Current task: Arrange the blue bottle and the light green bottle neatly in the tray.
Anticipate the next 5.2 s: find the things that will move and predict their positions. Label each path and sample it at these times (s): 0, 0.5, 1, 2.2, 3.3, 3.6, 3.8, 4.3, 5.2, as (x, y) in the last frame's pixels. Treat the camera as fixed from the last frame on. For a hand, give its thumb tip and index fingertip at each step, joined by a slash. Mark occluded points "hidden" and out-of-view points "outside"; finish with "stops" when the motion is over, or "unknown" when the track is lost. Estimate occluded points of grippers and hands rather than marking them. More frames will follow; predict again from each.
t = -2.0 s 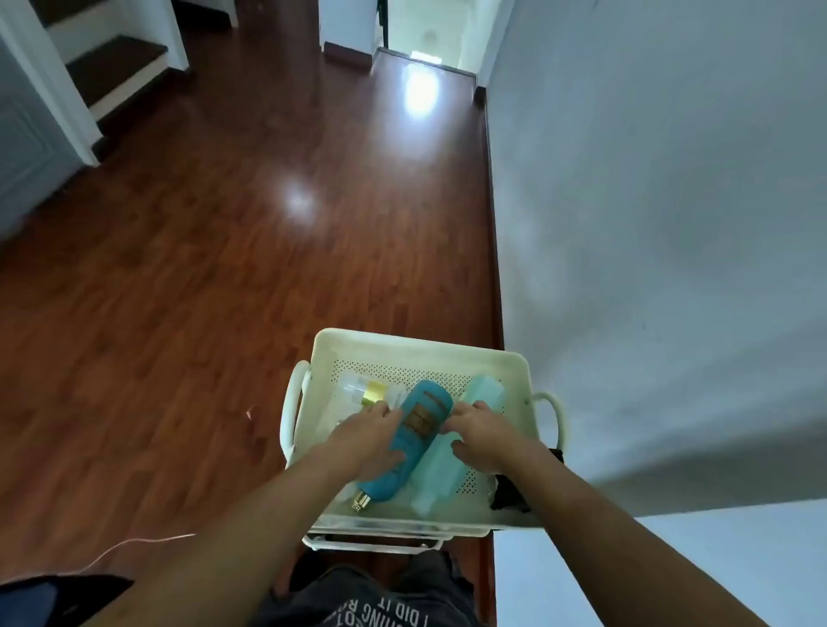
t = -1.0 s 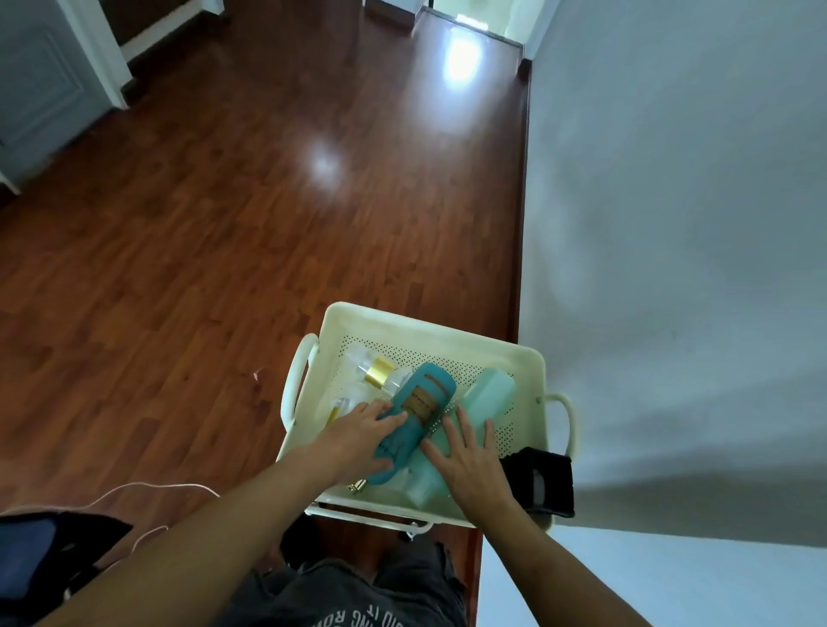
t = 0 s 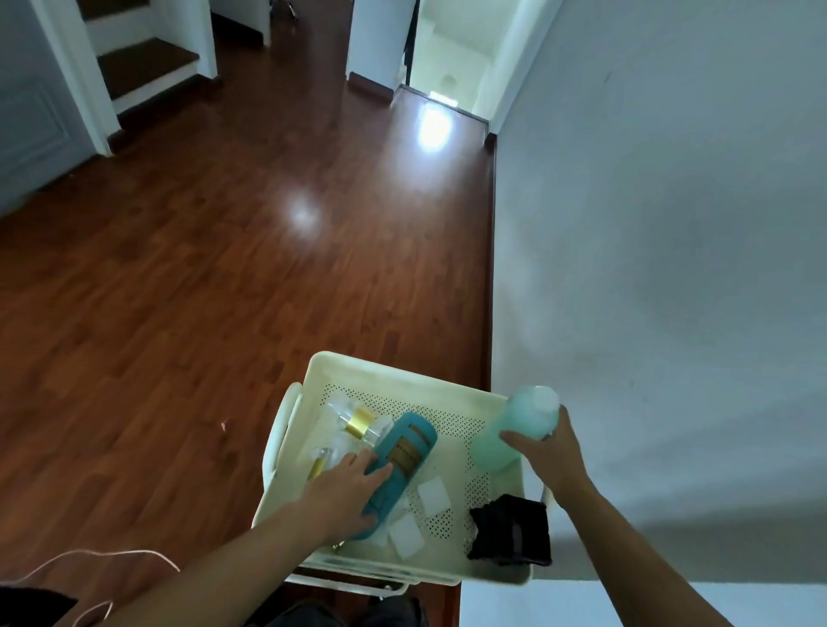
blue bottle with gold cap: (395, 468) (399, 462) (400, 460) (456, 427) stops
small clear bottle with gold band: (358, 420) (358, 420) (358, 420) (358, 420) (358, 420) (358, 420) (363, 419) (367, 416) (370, 408)
left hand: (376, 512)/(390, 458) (387, 517)/(385, 442) (390, 527)/(390, 431) (489, 442)/(482, 387) (342, 403)/(366, 386) (329, 418)/(350, 392) (327, 418)/(348, 391) (344, 409)/(361, 385) (365, 410)/(386, 383)
right hand: (501, 436)/(538, 403) (508, 449)/(542, 419) (510, 447)/(545, 417) (515, 456)/(546, 436) (371, 480)/(380, 476) (331, 466)/(359, 463) (321, 464)/(357, 462) (320, 464)/(353, 458) (322, 475)/(352, 465)

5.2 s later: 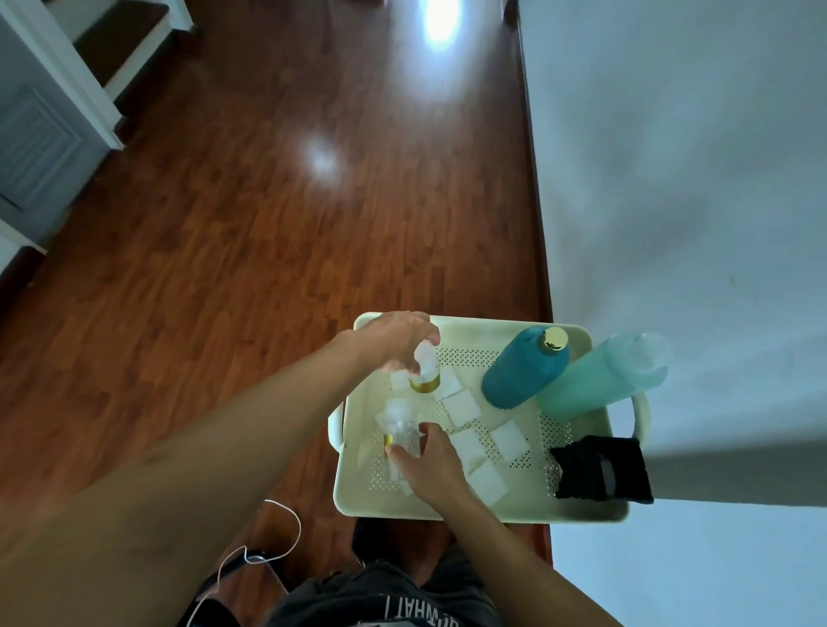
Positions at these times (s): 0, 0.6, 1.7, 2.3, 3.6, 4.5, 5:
blue bottle with gold cap: (525, 367) (525, 367) (525, 367) (525, 367) (529, 370) (536, 358) (551, 337)
light green bottle: (603, 375) (603, 375) (603, 375) (603, 375) (598, 343) (600, 328) (602, 327)
small clear bottle with gold band: (425, 367) (424, 383) stops
small clear bottle with gold band: (401, 430) (447, 462) (417, 465) stops
left hand: (420, 371)/(437, 337) (415, 395)/(437, 359) (416, 339)/(421, 346) (525, 383)/(525, 319) (550, 372)/(550, 327) (553, 378)/(548, 314) (564, 354)/(560, 291)
right hand: (389, 442)/(419, 424) (433, 484)/(448, 459) (454, 485)/(462, 439) (612, 431)/(622, 418) (598, 359)/(639, 298) (598, 346)/(634, 283) (601, 344)/(636, 283)

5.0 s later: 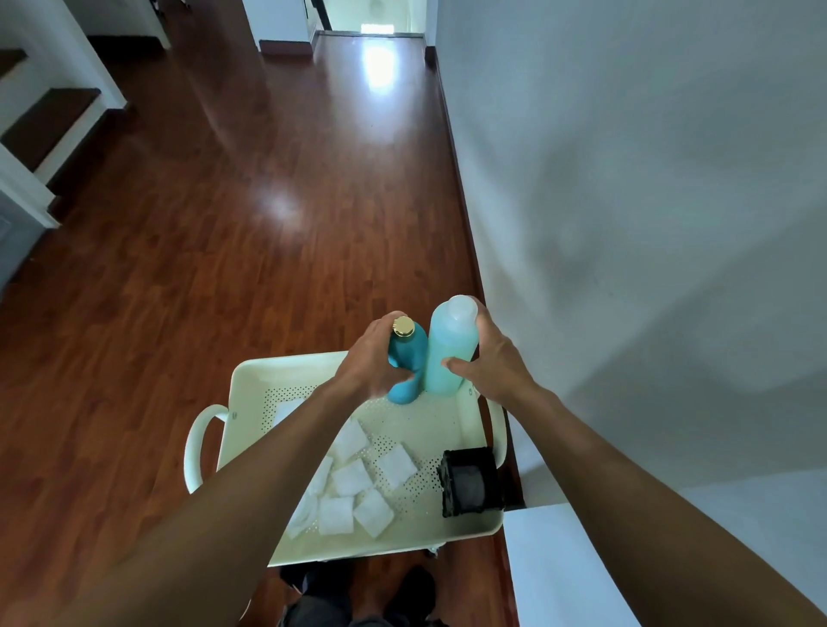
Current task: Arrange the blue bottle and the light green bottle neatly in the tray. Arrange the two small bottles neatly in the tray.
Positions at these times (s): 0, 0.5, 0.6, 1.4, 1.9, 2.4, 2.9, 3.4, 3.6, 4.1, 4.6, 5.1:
small clear bottle with gold band: (286, 428) (286, 428) (286, 428) (286, 428) (288, 427) (291, 426) (291, 424) (291, 424) (292, 423) (296, 420) (292, 378) (324, 371)
small clear bottle with gold band: (292, 509) (292, 509) (292, 509) (292, 509) (289, 500) (316, 487) (352, 398) (342, 373) (352, 376) (362, 377) stops
left hand: (414, 376)/(404, 317) (399, 385)/(384, 313) (388, 387)/(370, 318) (261, 410)/(256, 419) (273, 442)/(287, 393) (287, 436)/(292, 397) (287, 435)/(292, 396) (288, 436)/(293, 396) (290, 436)/(295, 396) (292, 433)/(297, 394) (294, 387)/(287, 352) (325, 380)/(318, 351)
right hand: (444, 362)/(465, 300) (457, 366)/(480, 294) (460, 364)/(489, 303) (352, 452)/(344, 446) (258, 534)/(280, 478) (291, 509)/(307, 465) (334, 410)/(345, 379) (336, 384)/(328, 354) (348, 375)/(332, 365) (355, 375)/(348, 360) (351, 394)/(354, 396) (381, 464)/(377, 454)

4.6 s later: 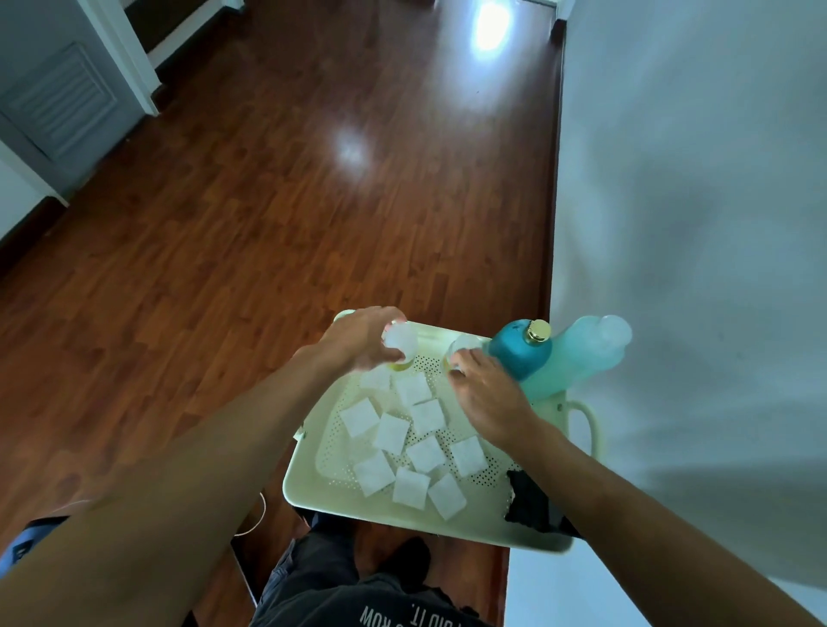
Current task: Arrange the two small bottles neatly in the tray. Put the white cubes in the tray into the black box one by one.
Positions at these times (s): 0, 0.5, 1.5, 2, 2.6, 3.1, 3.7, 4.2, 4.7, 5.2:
small clear bottle with gold band: (399, 344) (426, 344) (431, 350) stops
white square pad: (469, 455) (469, 455) (469, 455) (465, 456) (478, 429) (535, 446) (574, 506) (558, 508) (561, 510) hidden
white square pad: (390, 433) (390, 433) (390, 433) (389, 443) (412, 410) (463, 423) (500, 467) (502, 471) (531, 479) (534, 479)
left hand: (405, 355)/(403, 317) (430, 355)/(428, 324) (401, 419)/(397, 412) (398, 419)/(398, 415) (409, 391)/(405, 389) (450, 411)/(442, 413) (486, 457)/(478, 459) (488, 464)/(480, 466) (516, 472)/(508, 472) (519, 473)/(508, 473)
right hand: (460, 379)/(458, 381) (464, 453)/(457, 441) (482, 442)/(491, 428) (486, 445)/(488, 440) (493, 418)/(500, 429) (546, 445)/(555, 460) (588, 506)/(602, 527) (575, 501)/(571, 509) (590, 498)/(576, 495) (585, 516)/(579, 523)

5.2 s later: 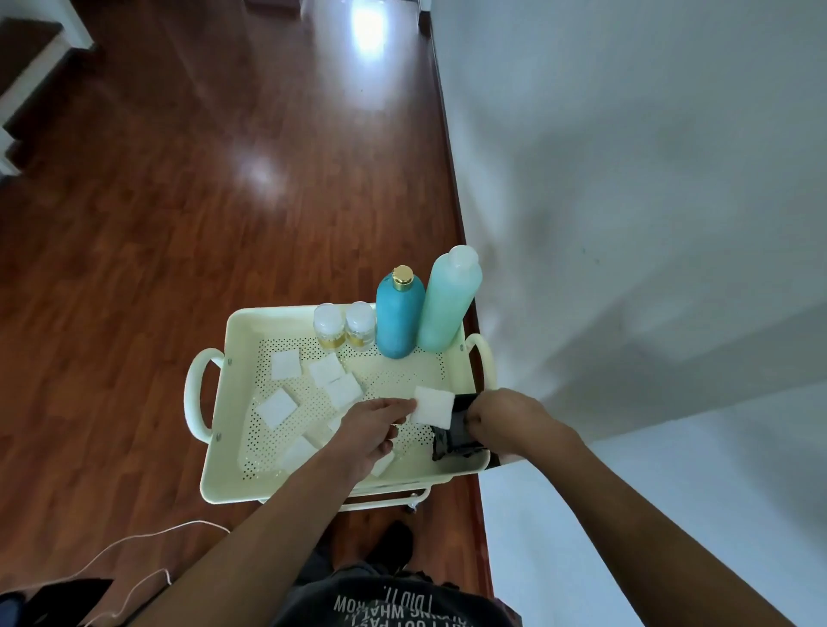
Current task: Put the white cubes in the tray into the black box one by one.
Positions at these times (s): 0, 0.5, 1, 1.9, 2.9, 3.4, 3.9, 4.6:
white square pad: (433, 407) (455, 402) (464, 423) stops
white square pad: (382, 463) (382, 463) (382, 463) (382, 463) (382, 463) (374, 455) (374, 441) (414, 397)
white square pad: (339, 459) (339, 459) (339, 459) (339, 459) (339, 459) (339, 459) (337, 458) (351, 426)
left hand: (417, 405)/(411, 410) (440, 406)/(435, 409) (383, 399)/(381, 408) (353, 406)/(349, 417) (335, 438)/(335, 433) (337, 439)/(335, 436) (334, 440)/(332, 439) (339, 423)/(336, 420)
right hand: (483, 425)/(481, 434) (471, 401)/(479, 413) (478, 418)/(486, 430) (469, 422)/(478, 425) (377, 444)/(387, 443) (381, 441)/(390, 440) (380, 425)/(389, 422) (423, 383)/(430, 388)

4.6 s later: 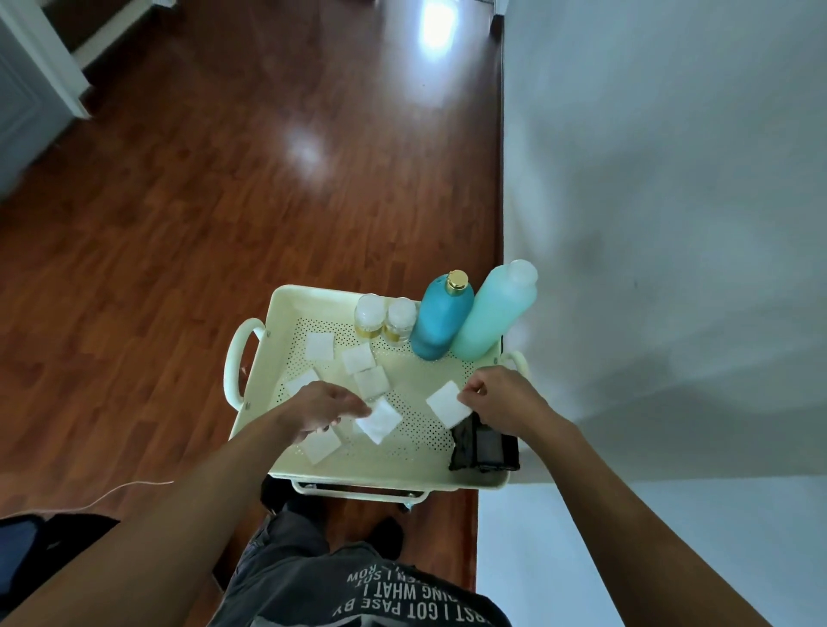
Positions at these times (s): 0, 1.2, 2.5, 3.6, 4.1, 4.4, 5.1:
white square pad: (448, 403) (487, 442) (491, 453) hidden hidden hidden hidden
white square pad: (379, 420) (449, 404) (497, 424) (486, 441) stops
left hand: (368, 415)/(366, 412) (437, 400)/(429, 402) (482, 416)/(471, 424) (405, 386)/(397, 396) (353, 385)/(358, 387) (318, 399)/(322, 402) (307, 424)/(306, 425)
right hand: (460, 391)/(466, 398) (499, 447)/(501, 455) (510, 427)/(512, 436) (497, 438)/(501, 434) (464, 406)/(474, 408) (405, 402)/(413, 407) (373, 413)/(382, 416)

